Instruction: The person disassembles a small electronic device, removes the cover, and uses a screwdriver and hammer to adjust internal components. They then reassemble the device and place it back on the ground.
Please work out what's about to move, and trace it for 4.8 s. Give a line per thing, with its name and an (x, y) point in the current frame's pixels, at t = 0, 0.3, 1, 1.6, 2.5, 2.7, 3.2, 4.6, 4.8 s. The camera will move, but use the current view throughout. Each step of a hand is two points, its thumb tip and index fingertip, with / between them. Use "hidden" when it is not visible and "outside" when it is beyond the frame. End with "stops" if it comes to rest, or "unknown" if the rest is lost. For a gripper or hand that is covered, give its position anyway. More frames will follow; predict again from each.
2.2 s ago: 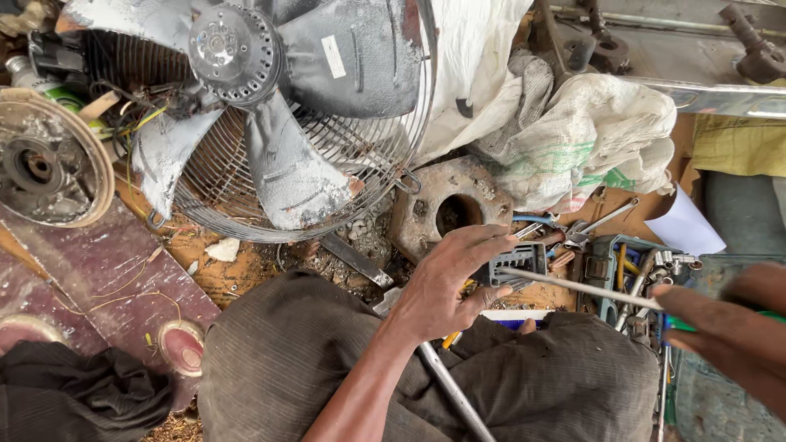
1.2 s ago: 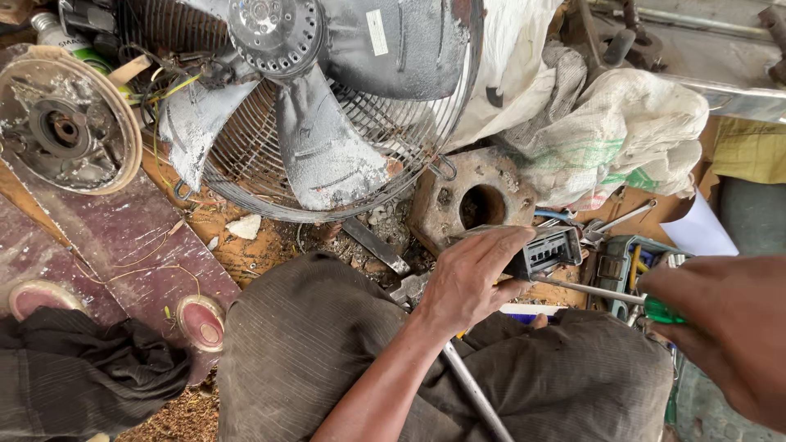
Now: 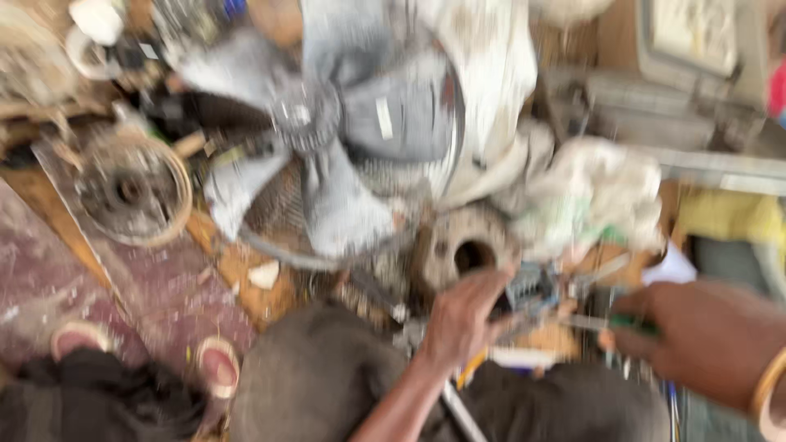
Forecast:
small metal power supply unit: (516, 295) (518, 288) (513, 285) (511, 278) (509, 282) (506, 281) (503, 281) (501, 289) (500, 291)
green-handled screwdriver: (602, 323) (600, 325) (607, 322) (652, 344) (607, 324) (672, 356) (601, 319) (584, 327) (601, 320)
black plastic end cap: (531, 292) (528, 287) (525, 284) (522, 276) (520, 281) (517, 280) (514, 282) (513, 286) (512, 289)
left hand: (525, 320)/(516, 272) (518, 322)/(509, 271) (517, 317)/(508, 264) (514, 309)/(501, 258) (508, 311)/(498, 261) (508, 313)/(498, 263) (507, 312)/(494, 262) (506, 315)/(498, 267) (508, 317)/(498, 269)
right hand: (621, 343)/(637, 338) (646, 382)/(594, 321) (611, 328)/(622, 325) (633, 323)/(630, 285) (650, 342)/(661, 325) (611, 356)/(581, 306) (601, 322)/(591, 295) (516, 310)/(518, 299) (529, 310)/(540, 284)

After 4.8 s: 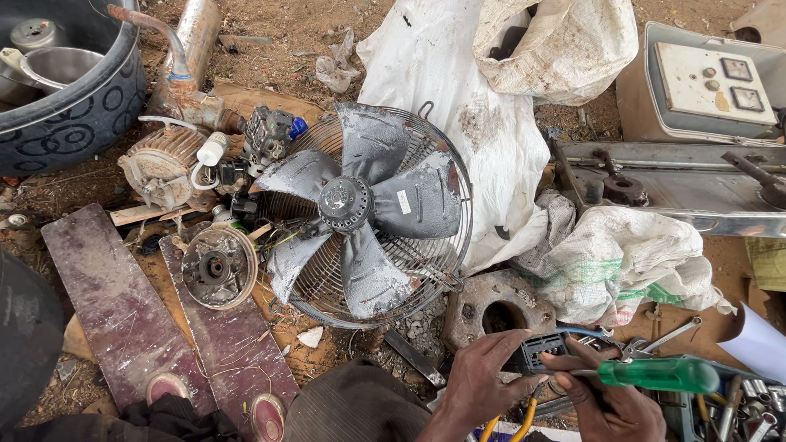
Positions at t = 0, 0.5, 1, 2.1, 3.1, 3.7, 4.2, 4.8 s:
small metal power supply unit: (531, 355) (537, 356) (539, 348) (510, 359) (498, 375) (505, 377) (499, 359) (509, 351)
green-handled screwdriver: (604, 373) (606, 388) hidden hidden (515, 403) stops
black plastic end cap: (543, 352) (548, 353) (547, 345) (543, 383) (567, 395) (570, 419) (561, 408) outside
gray metal cover plate: hidden hidden hidden (479, 337) (463, 356) hidden hidden hidden
left hand: (542, 383)/(525, 332) (537, 389)/(525, 337) (527, 367)/(521, 336) (519, 406)/(540, 357) (501, 391)/(533, 366) (505, 404)/(510, 351) (506, 383)/(501, 337) (525, 377)/(505, 317)
right hand: (562, 375)/(571, 347) (547, 352)/(558, 321) (535, 320)/(540, 297) (520, 415)/(548, 348) (555, 422)/(553, 356) (605, 420)/(548, 380) (596, 413)/(567, 387) (592, 411)/(586, 400)

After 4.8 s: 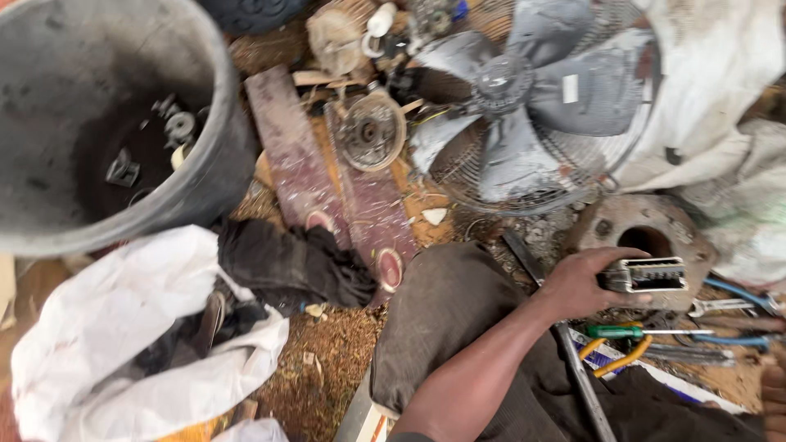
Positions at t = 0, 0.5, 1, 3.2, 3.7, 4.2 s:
small metal power supply unit: (643, 279) (658, 278) (657, 316) (623, 296) (620, 275) (664, 283)
black plastic end cap: (430, 335) (248, 321) stops
left hand: (656, 306)/(650, 245) (665, 303)/(652, 244) (620, 278)/(644, 254) (627, 239)/(590, 239) (639, 242)/(618, 246) (658, 238)/(639, 238)
right hand: (725, 369)/(718, 360) (628, 362)/(645, 328) (668, 364)/(697, 340) unknown

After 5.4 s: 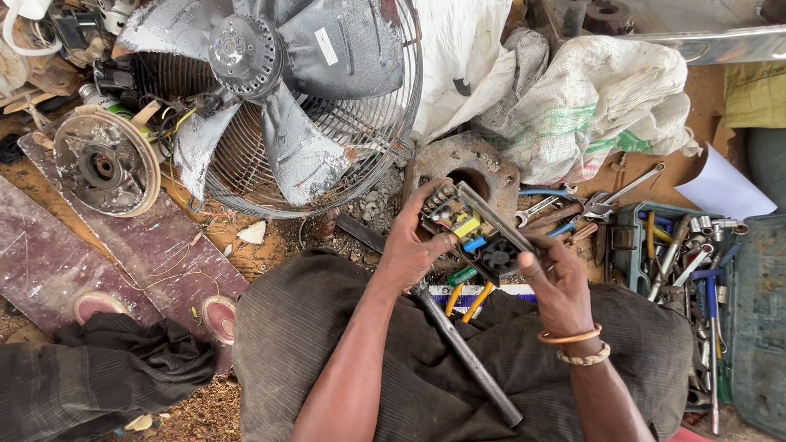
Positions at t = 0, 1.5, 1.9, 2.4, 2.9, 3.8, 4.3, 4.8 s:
small metal power supply unit: (476, 230) (496, 251) (455, 218) (443, 221) (430, 238) (453, 210) (455, 217) (461, 220)
blue-handled snips: (571, 207) (571, 207) (571, 207) (571, 207) (574, 209) (615, 204) (548, 292) (548, 253)
left hand: (462, 244)/(446, 183) (470, 242)/(464, 239) (444, 218)/(436, 219) (434, 238)/(441, 220) (427, 242)/(430, 229) (435, 216)/(441, 207) (444, 215)/(451, 209) (449, 221)/(460, 209)
right hand: (519, 254)/(521, 233) (500, 249)/(513, 235) (509, 232)/(519, 216) (501, 265)/(509, 263) (575, 214)/(592, 211) (541, 182)/(569, 175) (499, 317)/(488, 277) (562, 296)/(561, 233)

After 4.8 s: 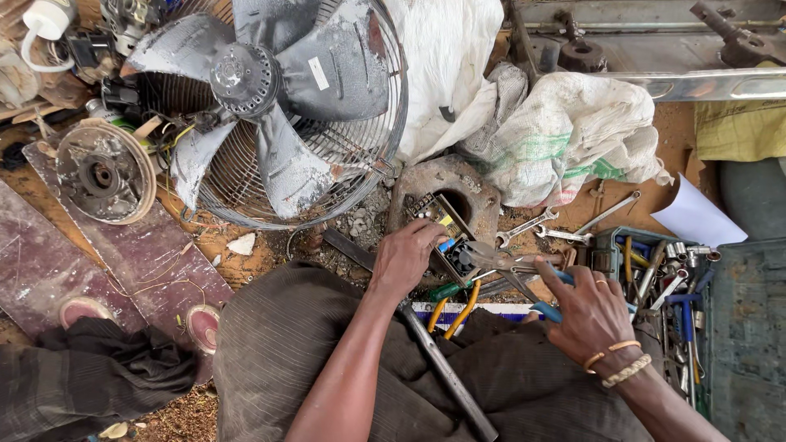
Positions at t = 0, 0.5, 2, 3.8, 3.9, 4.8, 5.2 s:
small metal power supply unit: (447, 239) (451, 240) (448, 247) (425, 224) (425, 224) (422, 235) (429, 232)
blue-handled snips: (522, 273) (506, 269) (475, 241) (561, 246) (561, 248) (542, 229) (542, 229)
left hand: (433, 239)/(444, 228) (438, 243)/(448, 232) (415, 211)/(415, 204) unknown
right hand: (540, 316)/(539, 255) (532, 312)/(520, 252) (510, 274)/(493, 226) (550, 228)/(544, 233) (551, 223)/(544, 231) (462, 266)/(461, 245) (472, 271)/(469, 243)

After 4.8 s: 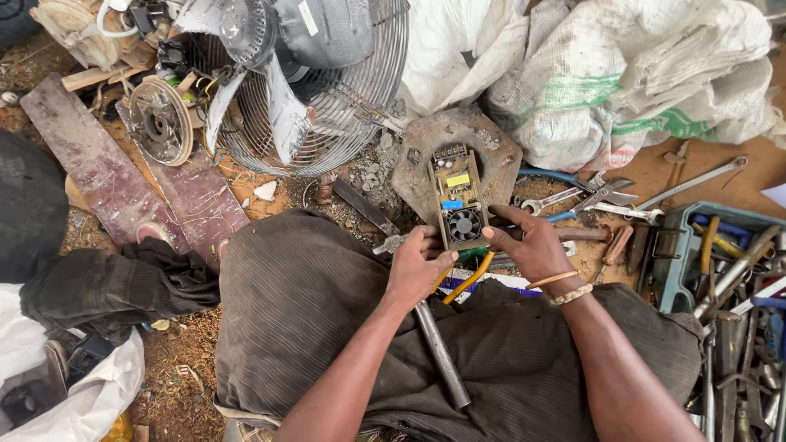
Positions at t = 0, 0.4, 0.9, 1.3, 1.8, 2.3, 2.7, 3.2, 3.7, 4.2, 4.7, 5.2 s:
small metal power supply unit: (458, 199) (465, 196) (474, 190) (452, 213) (463, 217) (470, 226) (472, 232) (485, 231) (482, 230) (484, 235) (485, 233) (416, 197)
left hand: (455, 254)/(443, 233) (455, 260)/(451, 232) (453, 259)/(447, 220) (415, 177)/(415, 161) (409, 192)/(409, 178) (430, 215)/(409, 194) (456, 236)/(412, 204) (425, 226)/(416, 211) (411, 232)/(411, 209) (417, 249)/(418, 200) (443, 228)/(424, 184) (422, 212)/(382, 174)
right hand: (485, 232)/(491, 210) (494, 238)/(499, 208) (501, 241)/(503, 200) (489, 254)/(486, 213) (473, 276)/(498, 206) (476, 271)/(514, 198) (478, 273)/(509, 210) (492, 270)/(527, 204) (524, 256)/(526, 205) (506, 273)/(525, 201) (532, 240)/(493, 239) (485, 258)/(500, 273)

